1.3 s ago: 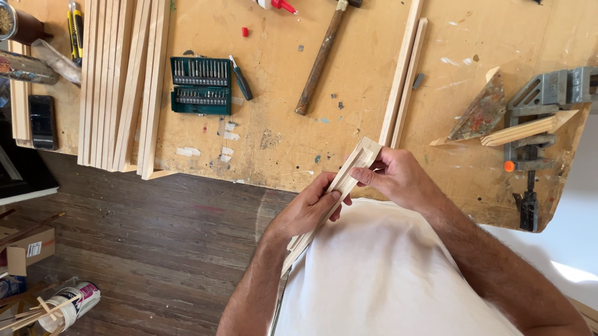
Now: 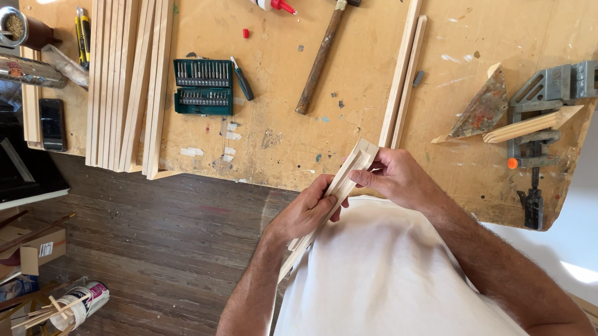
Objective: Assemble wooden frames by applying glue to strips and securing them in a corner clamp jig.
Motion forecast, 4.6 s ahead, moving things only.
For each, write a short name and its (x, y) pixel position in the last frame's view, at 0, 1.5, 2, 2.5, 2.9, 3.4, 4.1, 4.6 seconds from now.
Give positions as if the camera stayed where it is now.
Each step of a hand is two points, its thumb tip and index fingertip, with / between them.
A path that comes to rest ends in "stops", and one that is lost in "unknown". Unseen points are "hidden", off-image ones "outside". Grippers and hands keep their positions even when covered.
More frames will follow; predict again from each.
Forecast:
white glue bottle with red nozzle: (264, 4) (249, 17) (299, 32) (310, 98) (336, 131) (368, 126) (373, 126) (370, 129)
long mitered wooden strip: (320, 217) (186, 193) (170, 175) (200, 192) (211, 207) stops
medium mitered wooden strip: (326, 194) (196, 173) (182, 154) (212, 170) (223, 186) (224, 194) (225, 190) (225, 189)
left hand: (331, 198)/(343, 190) (216, 171)/(208, 158) (208, 154)/(200, 136) (237, 176)/(230, 155) (247, 194)/(241, 172) (247, 204)/(242, 182) (249, 203)/(243, 178) (247, 201)/(243, 177)
right hand: (358, 177)/(355, 170) (263, 11)/(262, 10) (344, 58)/outside (337, 128)/(358, 50) (365, 154)/(378, 87) (388, 153)/(391, 88) (400, 149)/(399, 92) (412, 157)/(407, 102)

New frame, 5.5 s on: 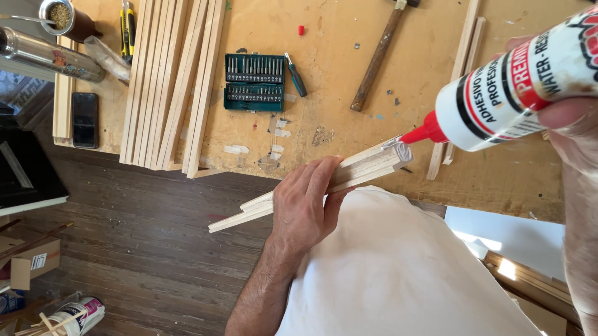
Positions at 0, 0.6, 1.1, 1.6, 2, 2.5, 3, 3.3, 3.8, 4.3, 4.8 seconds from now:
white glue bottle with red nozzle: (519, 86) (524, 90) (521, 103) (522, 100) (515, 100) (413, 90) (278, 7) stops
long mitered wooden strip: (308, 193) (309, 190) (312, 185) (309, 185) (306, 185) (266, 195) (224, 194) (224, 173) (268, 165) (297, 182) (305, 186)
medium mitered wooden strip: (320, 173) (323, 170) (324, 165) (319, 165) (316, 164) (274, 173) (230, 176) (234, 154) (282, 141) (314, 158) (317, 161)
left hand: (347, 184)/(340, 160) (348, 181)/(340, 157) (347, 176)/(339, 152) (345, 175)/(336, 152) (340, 175)/(330, 152) (300, 177)/(289, 156) (253, 177)/(243, 161) (257, 154)/(252, 140) (312, 143)/(304, 125) (347, 158)/(337, 141) (348, 164)/(338, 144)
right hand: (547, 109)/(537, 55) (546, 119)/(540, 55) (557, 128)/(551, 56) (556, 122)/(563, 40) (554, 127)/(533, 65) (429, 65)/(412, 80) outside/(264, 5) (304, 16)/(296, 34) (367, 157)/(362, 92) (366, 146)/(408, 86) (399, 166)/(400, 109)

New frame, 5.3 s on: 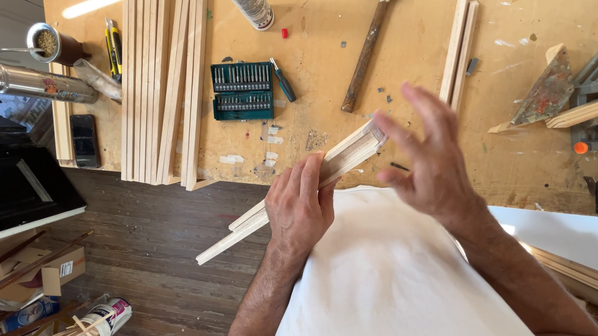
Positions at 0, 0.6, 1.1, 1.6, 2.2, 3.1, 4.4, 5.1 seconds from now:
long mitered wooden strip: (292, 201) (290, 198) (289, 198) (288, 198) (288, 200) (310, 203) (400, 216) (367, 180)
medium mitered wooden strip: (302, 174) (299, 172) (296, 172) (296, 172) (295, 174) (319, 178) (406, 193) (380, 159)
left hand: (333, 175)/(321, 154) (329, 174)/(317, 154) (328, 174)/(313, 154) (326, 173)/(311, 153) (326, 175)/(311, 155) (352, 179)/(335, 158) (434, 200)/(422, 176) (411, 168)/(402, 146)
right hand: (384, 180)/(376, 115) (392, 175)/(382, 115) (396, 173)/(386, 114) (379, 200)/(362, 147) (373, 208)/(362, 151) outside unknown

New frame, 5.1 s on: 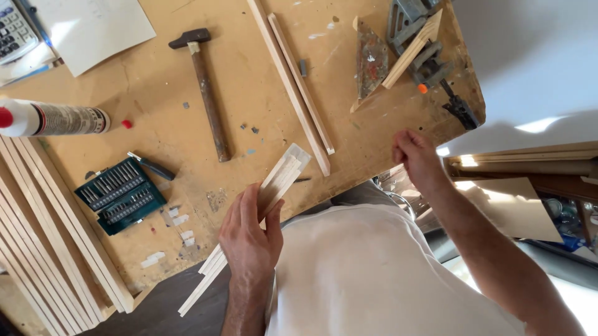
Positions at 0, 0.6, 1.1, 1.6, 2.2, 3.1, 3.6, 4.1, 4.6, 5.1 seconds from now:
long mitered wooden strip: (245, 234) (333, 192) (313, 227) (243, 295) (195, 332) (269, 221) (284, 182) (273, 174) (301, 203) (316, 172)
medium mitered wooden strip: (247, 208) (325, 168) (297, 206) (229, 275) (188, 308) (284, 195) (361, 162) (461, 99) (383, 107) (383, 107)
bundle of short wooden pieces: (406, 59) (404, 62) (394, 96) (395, 109) stops
left hand: (279, 198)/(259, 184) (354, 157)/(331, 145) (323, 185)/(294, 182) (250, 251)/(219, 253) (206, 283)/(180, 288) (306, 208)/(294, 180) (285, 179)/(297, 186) (305, 172)/(291, 151) (331, 174)/(323, 162) (345, 147)/(338, 137)
right hand: (398, 132)/(396, 146) (410, 91)/(406, 43) (399, 103)/(399, 86) (306, 156)/(305, 142) (295, 183)/(294, 175) (324, 195)/(322, 186) (385, 152)/(372, 147) (521, 66)/(502, 66) (407, 129)/(407, 109) (444, 126)/(447, 113)

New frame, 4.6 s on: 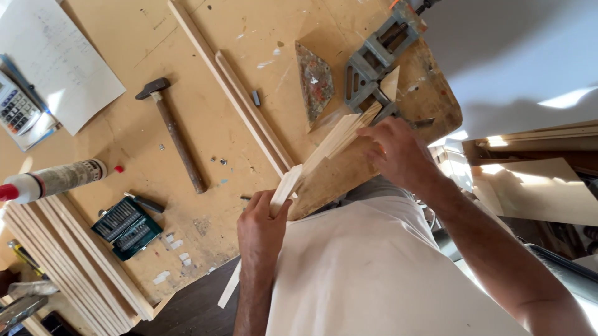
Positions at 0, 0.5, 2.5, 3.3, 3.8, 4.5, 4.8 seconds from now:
long mitered wooden strip: (261, 235) (280, 199) hidden outside stops
small metal cutter blade: (422, 123) (421, 122) (483, 126) (476, 79) (376, 131) (300, 225) (281, 223)
left hand: (290, 203)/(281, 193) (308, 170)/(301, 161) unknown
right hand: (366, 148)/(362, 128) (421, 131)/(423, 117) (490, 133)/(488, 127) (480, 86)/(482, 77) (375, 143)/(379, 135) (363, 177)/(367, 171) (391, 163)/(388, 183)

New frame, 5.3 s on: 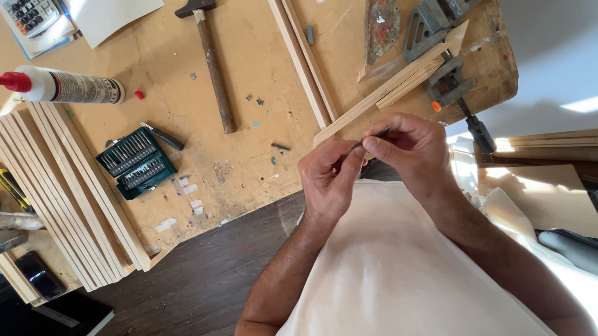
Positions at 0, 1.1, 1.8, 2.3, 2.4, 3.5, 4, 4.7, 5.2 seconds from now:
small metal cutter blade: (368, 139) (369, 129) (368, 132) (259, 170) (254, 177) stops
long mitered wooden strip: (292, 51) (292, 51) (292, 51) (292, 51) (292, 51) (293, 47) (263, 26) (484, 166) (183, 210)
left hand: (360, 147)/(363, 152) (358, 138)/(366, 144) (366, 133)/(367, 141) (254, 175)/(266, 176) (250, 182)/(263, 186) (258, 178)/(273, 196) (231, 161)/(213, 143) (477, 174)/(451, 157) (210, 243)/(234, 233)
right hand: (367, 142)/(366, 130) (421, 93)/(420, 82) (383, 131)/(395, 109) (442, 28)/(436, 55) outside/(435, 29) (306, 97)/(320, 97) (252, 66)/(258, 69) (324, 152)/(329, 156) (299, 180)/(313, 177)

